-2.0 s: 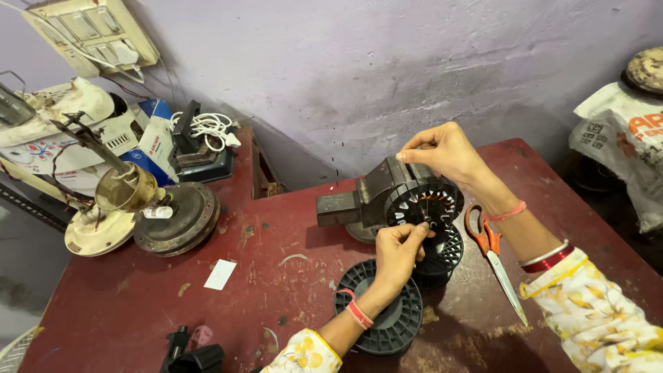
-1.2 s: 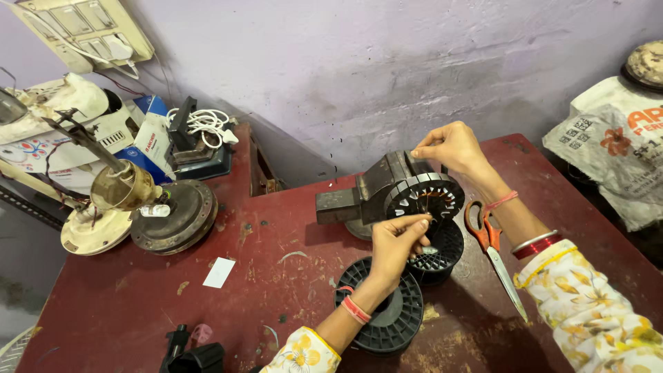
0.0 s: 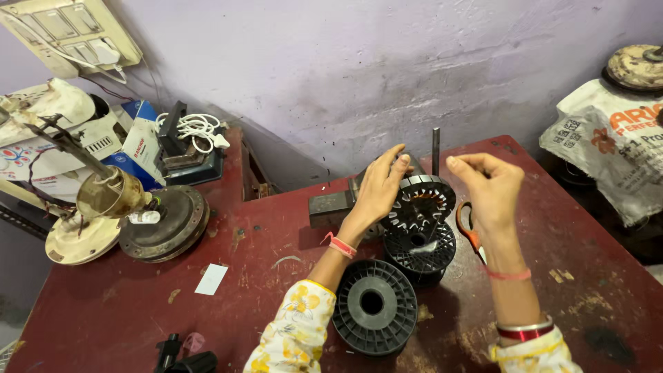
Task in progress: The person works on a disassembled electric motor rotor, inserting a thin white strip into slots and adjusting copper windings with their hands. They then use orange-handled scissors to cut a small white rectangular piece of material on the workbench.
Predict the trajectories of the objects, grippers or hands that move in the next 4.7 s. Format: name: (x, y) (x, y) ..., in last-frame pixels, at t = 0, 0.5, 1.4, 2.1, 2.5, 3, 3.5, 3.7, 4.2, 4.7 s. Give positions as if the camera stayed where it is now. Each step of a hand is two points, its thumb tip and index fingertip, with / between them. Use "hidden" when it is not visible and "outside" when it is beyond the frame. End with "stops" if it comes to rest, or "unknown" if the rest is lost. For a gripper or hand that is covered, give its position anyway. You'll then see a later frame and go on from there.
thin copper winding wire: (439, 171) (431, 197) (431, 200) (444, 180) (426, 193) (429, 201) (431, 219) (433, 226) (426, 251) (423, 250)
left hand: (405, 156)/(401, 145) (400, 163)/(408, 166) (408, 185)/(410, 170) (415, 199)/(411, 168) (406, 184)/(408, 167) (405, 181)/(407, 171) (404, 182)/(401, 171) (401, 181)/(399, 171) (406, 182)/(401, 170) (411, 196)/(407, 171)
right hand: (452, 162)/(454, 159) (441, 194)/(444, 193) (439, 198)/(442, 193) (457, 174)/(459, 170) (436, 192)/(441, 189) (437, 203)/(443, 198) (442, 228)/(448, 222) (448, 241)/(451, 233) (438, 275)/(441, 266) (430, 276)/(433, 268)

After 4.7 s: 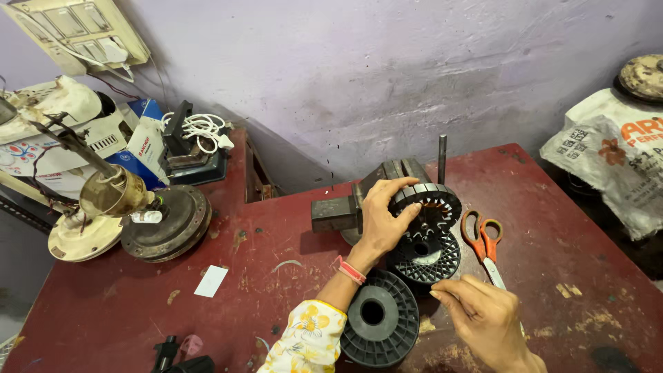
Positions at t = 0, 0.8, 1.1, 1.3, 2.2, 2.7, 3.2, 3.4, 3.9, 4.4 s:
thin copper winding wire: (429, 264) (429, 266) (436, 263) (442, 243) (412, 199) (417, 183) (420, 187) (420, 189) (426, 195) (430, 204)
left hand: (418, 207)/(414, 182) (416, 206)/(414, 170) (407, 238)/(427, 218) (421, 235)/(420, 222) (420, 229)/(413, 220) (398, 199)/(390, 164) (406, 195)/(397, 169) (419, 204)/(402, 171) (408, 201)/(401, 170) (409, 205)/(405, 172)
right hand: (435, 291)/(438, 284) (435, 294)/(438, 286) (445, 286)/(447, 279) (463, 257)/(464, 248) (406, 172)/(411, 166) (418, 169)/(423, 163) (420, 172)/(424, 167) (420, 175)/(425, 170) (432, 192)/(435, 184) (437, 204)/(440, 195)

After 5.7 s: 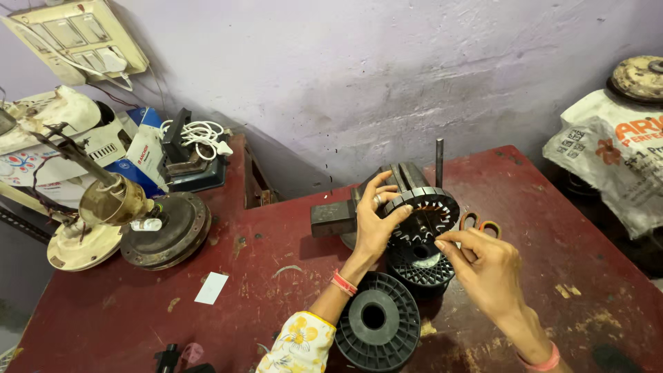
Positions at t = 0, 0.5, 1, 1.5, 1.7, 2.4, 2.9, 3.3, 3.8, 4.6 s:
thin copper winding wire: (431, 230) (431, 237) (427, 249) (437, 240) (444, 214) (410, 200) (412, 193) (418, 189) (423, 194) (426, 226)
left hand: (410, 210)/(391, 172) (415, 212)/(390, 173) (413, 213)/(393, 178) (426, 240)/(428, 228) (429, 230)/(426, 222) (421, 219)/(414, 219) (409, 209)/(389, 184) (411, 216)/(389, 172) (411, 220)/(396, 175) (410, 217)/(396, 180)
right hand: (441, 244)/(444, 236) (440, 252)/(441, 245) (435, 266)/(437, 257) (448, 249)/(450, 241) (457, 205)/(462, 199) (400, 182)/(405, 175) (410, 176)/(414, 170) (420, 172)/(425, 168) (427, 182)/(434, 178) (434, 230)/(437, 225)

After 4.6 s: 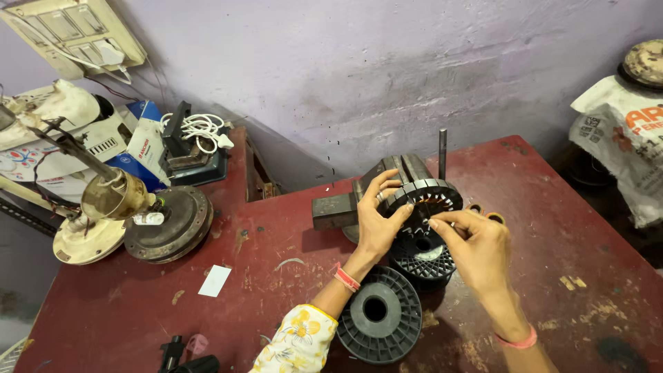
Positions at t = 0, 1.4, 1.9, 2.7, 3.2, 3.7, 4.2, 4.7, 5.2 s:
black plastic spool with grey hub: (377, 314) (377, 314) (378, 310) (323, 268) (332, 270) (333, 280) stops
thin copper winding wire: (427, 218) (432, 243) (434, 249) (429, 251) (431, 251) (429, 256) (444, 216) (412, 198) (409, 186)
left hand: (410, 208)/(397, 171) (424, 217)/(433, 204) (399, 248)/(389, 233) (296, 260)/(279, 244) (304, 248)/(300, 228) (388, 266)/(400, 233) (416, 227)/(413, 222) (420, 229)/(426, 223) (415, 232)/(415, 213)
right hand: (436, 221)/(438, 216) (440, 256)/(443, 250) (442, 269)/(446, 264) (434, 274)/(438, 270) (434, 274)/(439, 267) (437, 282)/(441, 274) (467, 215)/(474, 206) (404, 171)/(407, 166) (406, 167)/(407, 160)

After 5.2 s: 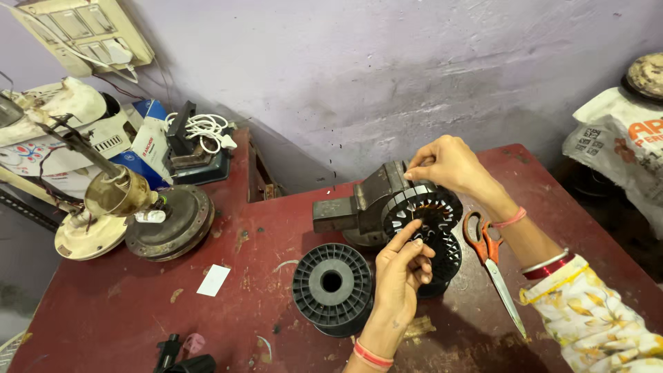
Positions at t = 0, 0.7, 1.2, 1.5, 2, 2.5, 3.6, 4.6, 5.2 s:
thin copper winding wire: (412, 195) (429, 170) (434, 182) (430, 184) (430, 192) (427, 201) (438, 233) (439, 235) (440, 252)
left hand: (418, 242)/(418, 222) (406, 211)/(403, 167) (410, 210)/(411, 168) (410, 217)/(410, 168) (410, 219)/(411, 169) (410, 217)/(413, 186) (418, 211)/(411, 192) (419, 212)/(410, 196) (420, 214)/(411, 198)
right hand: (410, 175)/(411, 168) (436, 155)/(440, 152) (441, 169)/(445, 166) (433, 171)/(439, 168) (439, 184)/(442, 181) (434, 198)/(438, 191) (447, 251)/(448, 238) (455, 254)/(455, 247) (450, 276)/(459, 268)

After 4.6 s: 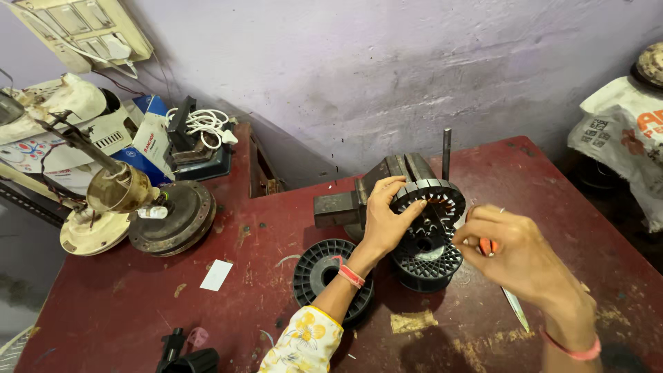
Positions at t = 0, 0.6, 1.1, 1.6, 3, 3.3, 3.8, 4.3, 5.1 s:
thin copper winding wire: (442, 227) (444, 244) (450, 246) (449, 247) (425, 195) (426, 184) (431, 186) (431, 196) (435, 213)
left hand: (422, 204)/(413, 188) (423, 206)/(413, 191) (422, 228)/(439, 210) (446, 249)/(446, 223) (425, 234)/(399, 208) (414, 192)/(400, 154) (402, 168)/(411, 154) (404, 180)/(412, 165) (406, 182)/(406, 173)
right hand: (459, 245)/(459, 239) (454, 268)/(463, 260) (460, 267)/(468, 256) (457, 264)/(461, 251) (421, 165)/(426, 160) (424, 165)/(429, 161) (435, 173)/(443, 169) (439, 191)/(440, 187) (448, 222)/(449, 215)

